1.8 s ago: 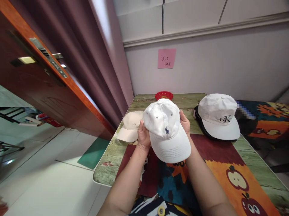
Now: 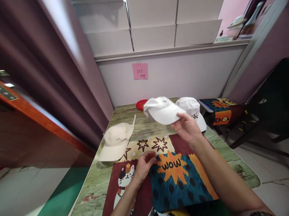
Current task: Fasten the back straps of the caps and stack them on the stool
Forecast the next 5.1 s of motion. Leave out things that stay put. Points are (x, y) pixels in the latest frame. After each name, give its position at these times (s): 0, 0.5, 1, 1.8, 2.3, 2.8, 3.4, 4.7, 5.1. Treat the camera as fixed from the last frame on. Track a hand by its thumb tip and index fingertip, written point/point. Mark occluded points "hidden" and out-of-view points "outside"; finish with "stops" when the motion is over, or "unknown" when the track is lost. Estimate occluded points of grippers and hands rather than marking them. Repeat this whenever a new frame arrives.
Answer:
white cap with navy pony logo: (163, 110) (188, 111) (189, 111) (189, 110) (189, 112) stops
beige baseball cap: (116, 140) (116, 140) (116, 140) (116, 140) (116, 140) (116, 140) (118, 137) (139, 129) (138, 126)
left hand: (156, 155)/(156, 154) (156, 158)/(156, 156) (155, 158)/(155, 156) (155, 158)/(156, 157) (147, 155)/(146, 152) (97, 158)/(93, 160) (110, 150)/(109, 149) (126, 129)/(129, 128) (126, 126)/(127, 124)
right hand: (176, 115)/(174, 106) (201, 120)/(200, 117) (200, 123)/(203, 123) (184, 118)/(206, 109) (180, 119)/(201, 110) (157, 118)/(163, 116) (154, 121)/(155, 121) (154, 125)/(152, 123) (155, 123)/(154, 119)

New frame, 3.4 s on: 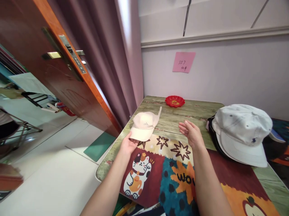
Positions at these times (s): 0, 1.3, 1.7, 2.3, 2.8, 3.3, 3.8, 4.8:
beige baseball cap: (144, 125) (171, 128) (171, 124) (172, 132) (171, 136) (176, 144) (182, 146) (176, 145)
left hand: (133, 132)/(133, 130) (154, 120)/(156, 120) (155, 118)/(157, 116) (167, 111)/(164, 112) (165, 126)/(164, 120) (171, 127)/(170, 124) (172, 128)/(175, 128) (168, 130)/(171, 125)
right hand: (184, 122)/(185, 121) (186, 128)/(182, 123) (187, 125)/(188, 120) (197, 117)/(196, 119) (191, 122)/(190, 125) (174, 127)/(175, 128) (176, 127)/(177, 131) (177, 122)/(174, 127)

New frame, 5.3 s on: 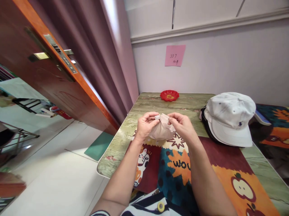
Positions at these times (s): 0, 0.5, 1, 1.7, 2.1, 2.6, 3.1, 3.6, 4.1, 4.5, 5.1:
left hand: (160, 120)/(158, 115) (164, 122)/(162, 116) (165, 123)/(162, 118) (164, 123)/(161, 117) (164, 123)/(161, 118) (166, 126)/(165, 120) (164, 125)/(163, 120) (162, 125)/(161, 120) (164, 127)/(163, 121) (161, 123)/(160, 114) (164, 126)/(163, 126)
right hand: (168, 119)/(167, 122) (169, 118)/(169, 122) (170, 117)/(170, 122) (169, 118)/(169, 123) (168, 119)/(168, 123) (167, 122)/(169, 126) (170, 122)/(171, 125) (169, 123)/(169, 125) (167, 124)/(168, 127) stops

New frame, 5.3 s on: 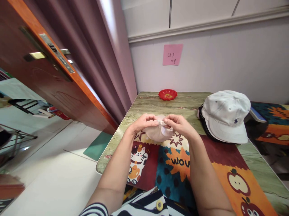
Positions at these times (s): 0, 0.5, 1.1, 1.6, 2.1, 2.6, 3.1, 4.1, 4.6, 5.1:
beige baseball cap: (159, 130) (158, 129) (164, 125) (165, 129) (166, 131) (166, 132) (166, 132) (165, 130) stops
left hand: (160, 124)/(159, 124) (152, 124)/(151, 125) (164, 116)/(163, 116) (158, 124)/(157, 125) (162, 127)/(161, 119) (163, 126)/(161, 122) (163, 127)/(163, 123) (160, 126)/(159, 127) stops
right hand: (164, 121)/(166, 126) (166, 123)/(168, 128) (176, 118)/(178, 125) (172, 124)/(174, 129) (167, 123)/(169, 127) (166, 123)/(167, 127) (165, 123)/(168, 127) (170, 126)/(170, 129) (172, 128)/(174, 130) (173, 128)/(174, 130)

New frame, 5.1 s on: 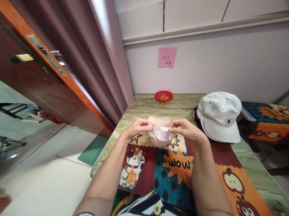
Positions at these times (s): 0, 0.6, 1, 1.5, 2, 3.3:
beige baseball cap: (161, 132) (160, 130) (159, 119) (158, 129) (194, 95) (217, 115)
left hand: (153, 129)/(155, 128) (145, 134)/(150, 125) (146, 116)/(148, 117) (143, 110)/(156, 111) (157, 120)/(163, 122) (162, 137)/(163, 136)
right hand: (168, 131)/(170, 133) (177, 134)/(170, 126) (177, 111)/(178, 117) (180, 119)/(173, 123) (213, 110)/(213, 106) (238, 128)/(245, 130)

